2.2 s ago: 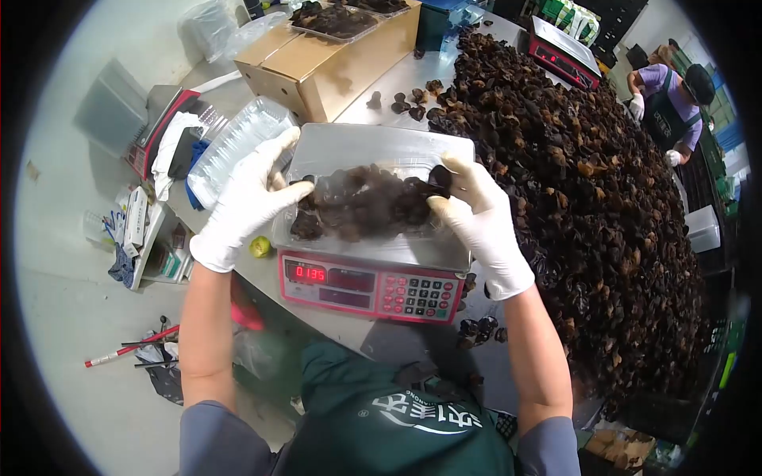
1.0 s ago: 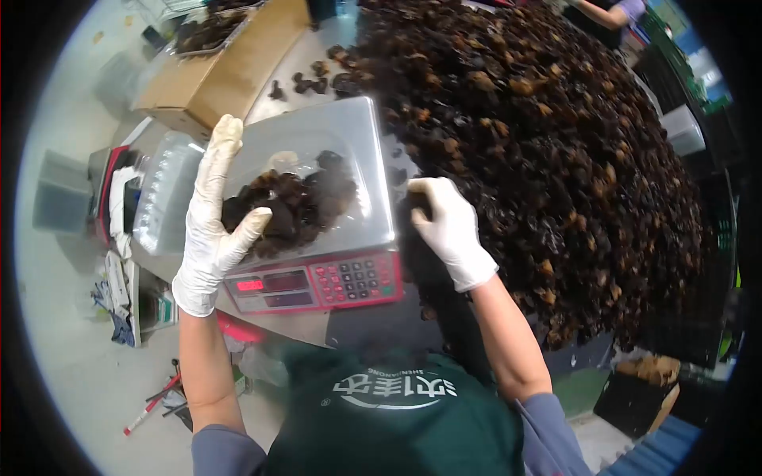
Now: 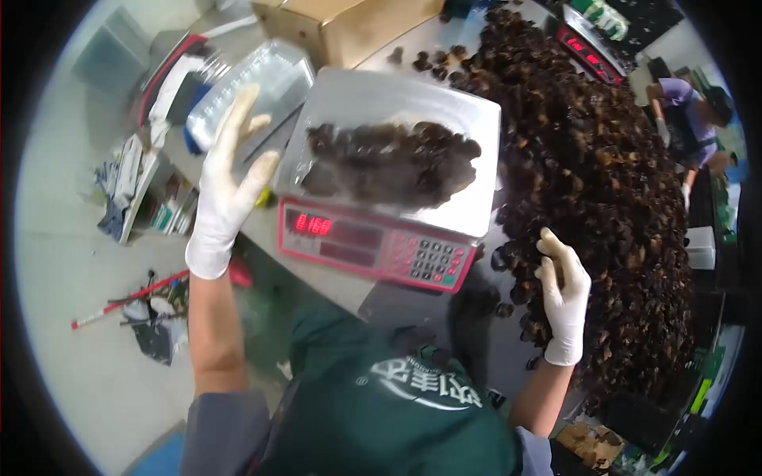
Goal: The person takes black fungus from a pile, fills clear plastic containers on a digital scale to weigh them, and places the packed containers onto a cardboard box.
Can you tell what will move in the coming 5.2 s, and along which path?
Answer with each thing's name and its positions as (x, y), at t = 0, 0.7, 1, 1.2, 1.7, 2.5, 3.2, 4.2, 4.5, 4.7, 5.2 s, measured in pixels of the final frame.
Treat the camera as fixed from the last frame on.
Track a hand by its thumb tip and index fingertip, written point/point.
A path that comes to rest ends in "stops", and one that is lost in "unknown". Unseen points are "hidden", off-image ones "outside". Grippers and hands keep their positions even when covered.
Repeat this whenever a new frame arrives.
few black fungus pieces: hidden (497, 304) (497, 304) (497, 304) (466, 302) (491, 303) (313, 137) hidden hidden hidden hidden
few black fungus pieces: hidden hidden hidden hidden hidden hidden (469, 354) (469, 354) (477, 355) (464, 339) (490, 246)
left hand: (274, 154)/(251, 90) (255, 154)/(258, 126) (254, 165)/(255, 137) (253, 165)/(251, 136) (260, 175)/(249, 138) (235, 185)/(229, 155) (238, 200)/(227, 162) (257, 186)/(254, 153) (261, 185)/(262, 151) (270, 188)/(267, 153) (261, 198)/(250, 157)
right hand: (547, 259)/(547, 234) (507, 335)/(518, 311) (513, 339)/(519, 318) (502, 333)/(509, 316) (471, 307)/(471, 291) (482, 317)/(501, 293) (338, 172)/(314, 132) (500, 361)/(512, 340) (464, 366)/(493, 343) (453, 349)/(470, 319) (472, 241)/(478, 216)

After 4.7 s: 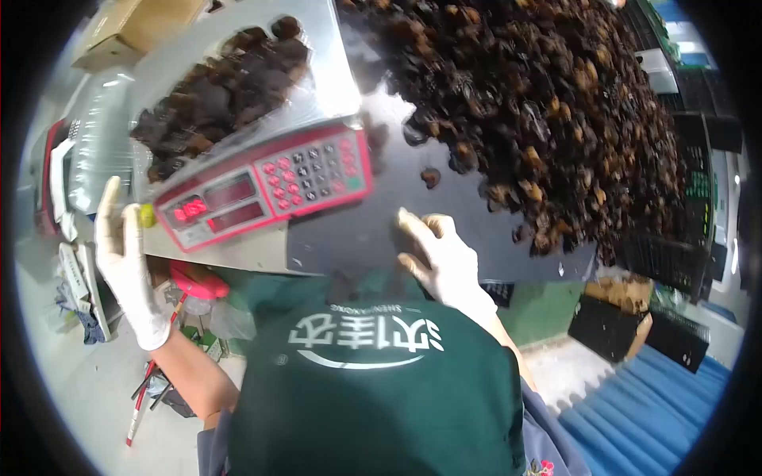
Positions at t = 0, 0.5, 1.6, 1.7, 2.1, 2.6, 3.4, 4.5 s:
clear plastic container: (221, 98) (221, 98) (221, 98) (221, 98) (215, 108) (126, 37) hidden hidden
clear plastic container: hidden hidden hidden hidden (90, 141) (90, 141) (91, 132) (226, 83)
few black fungus pieces: (413, 244) (295, 110) hidden hidden hidden hidden hidden hidden
left hand: (129, 208)/(113, 180) (131, 222)/(103, 195) (109, 219)/(93, 191) (117, 208)/(108, 181) (139, 172)/(137, 160) (70, 93)/(76, 83) (99, 187)/(94, 185) (442, 231)/(458, 145)
right hand: (410, 259)/(409, 218) (298, 122)/(271, 86) (365, 42)/(360, 34) (351, 45)/(345, 42) (307, 68)/(315, 67) (145, 5)/(154, 2) outside (494, 125)/(511, 91)

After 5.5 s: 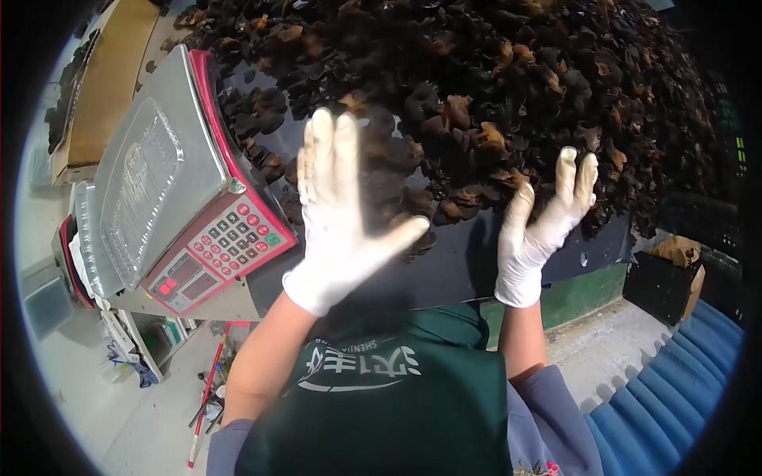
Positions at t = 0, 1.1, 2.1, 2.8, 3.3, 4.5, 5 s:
large handful of black fungus: hidden (401, 236) (403, 208) (192, 150) (151, 183) (173, 166) (173, 166)
left hand: (409, 217)/(344, 118) (361, 282)/(348, 245) (398, 235)/(377, 164) (174, 211)/(79, 151) (134, 251)/(94, 213) (66, 254)/(62, 192) (128, 268)/(81, 232)
right hand: (524, 184)/(566, 152) (592, 277)/(606, 248) (392, 240)/(421, 186) (121, 192)/(104, 148) (128, 196)/(109, 178) (111, 142)/(104, 104) (230, 99)/(233, 64)

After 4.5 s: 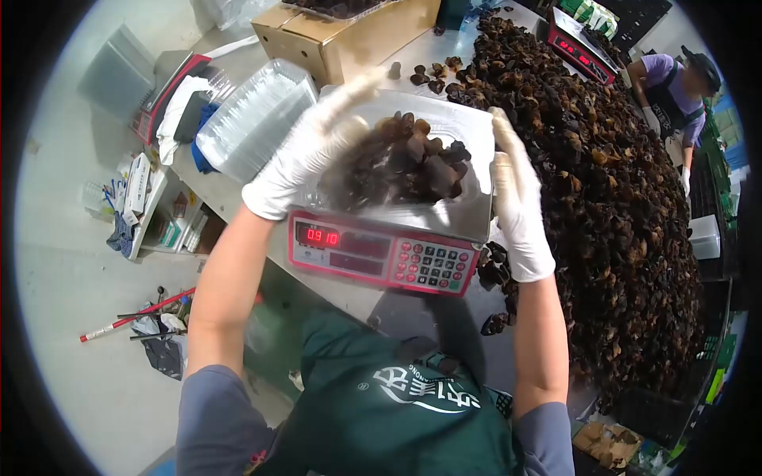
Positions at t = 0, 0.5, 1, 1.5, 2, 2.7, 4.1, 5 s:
left hand: (374, 137)/(377, 81) (334, 195)/(320, 115) (342, 181)/(330, 119) (282, 163)/(279, 124) (302, 169)/(309, 136) (356, 160)/(371, 151) (422, 166)/(430, 102) (312, 188)/(311, 183)
right hand: (493, 157)/(493, 119) (550, 225)/(544, 198) (543, 282)/(554, 254) (523, 270)/(527, 245) (521, 269)/(523, 246) (519, 271)/(520, 252) (527, 212)/(528, 203) (472, 172)/(473, 174)

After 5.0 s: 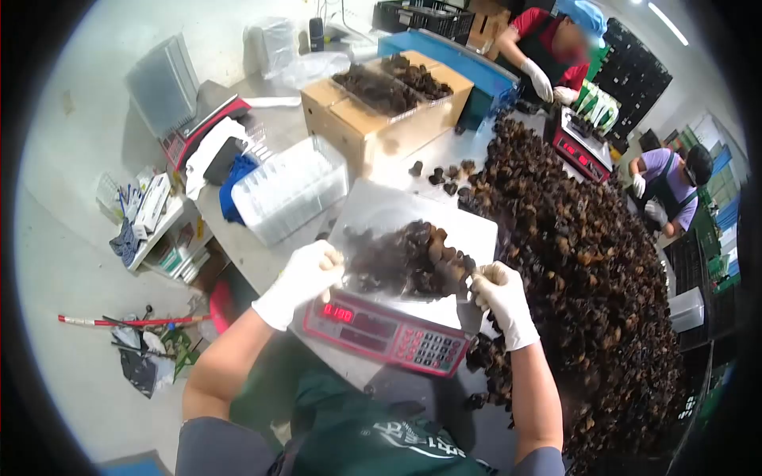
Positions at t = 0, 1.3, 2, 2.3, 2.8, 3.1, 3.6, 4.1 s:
clear plastic container: (405, 262) (363, 90) (374, 87) (379, 86) (387, 85) stops
clear plastic container: (289, 184) (289, 184) (297, 181) (402, 233) (434, 274) stops
small yellow-green fruit: (288, 276) (288, 276) (288, 276) (288, 276) (288, 276) (286, 275) (418, 469) hidden
large handful of black fungus: (407, 259) (363, 89) hidden hidden hidden (389, 82) stops
left hand: (338, 269)/(337, 264) (293, 106)/(292, 97) (271, 211)/(265, 207) (338, 268)/(327, 265) (284, 289)/(268, 261) (290, 284)/(279, 267) outside/(435, 466) outside
right hand: (473, 275)/(473, 276) (386, 115)/(386, 119) (560, 281)/(548, 266) (576, 377)/(568, 358) (562, 397)/(557, 379) (556, 383)/(552, 366) (553, 369)/(547, 353) (546, 376)/(539, 361)

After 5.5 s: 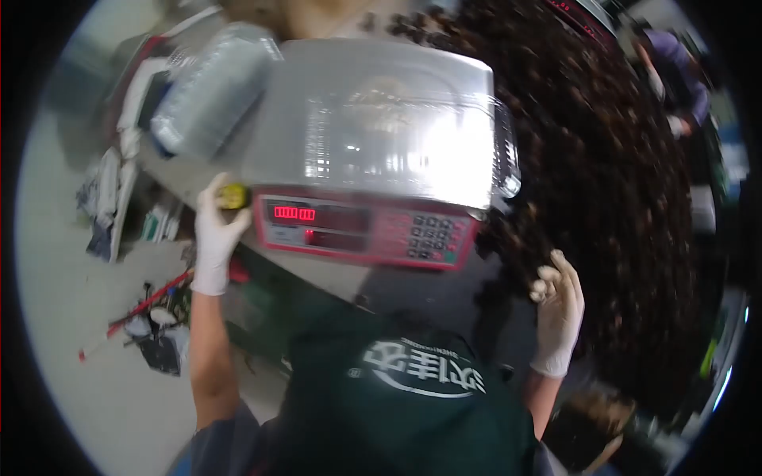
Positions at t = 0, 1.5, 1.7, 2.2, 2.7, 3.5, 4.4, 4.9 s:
left hand: (245, 211)/(225, 175) (478, 315)/(514, 265) (485, 307)/(518, 259) (486, 307)/(519, 268) (511, 298)/(536, 269) (506, 303)/(514, 260) stops
right hand: (566, 273)/(556, 253) (532, 329)/(550, 312) (554, 324)/(572, 311) (542, 315)/(553, 304) (511, 327)/(532, 299) (494, 331)/(513, 302) (550, 306)/(561, 299) (549, 350)/(557, 345)

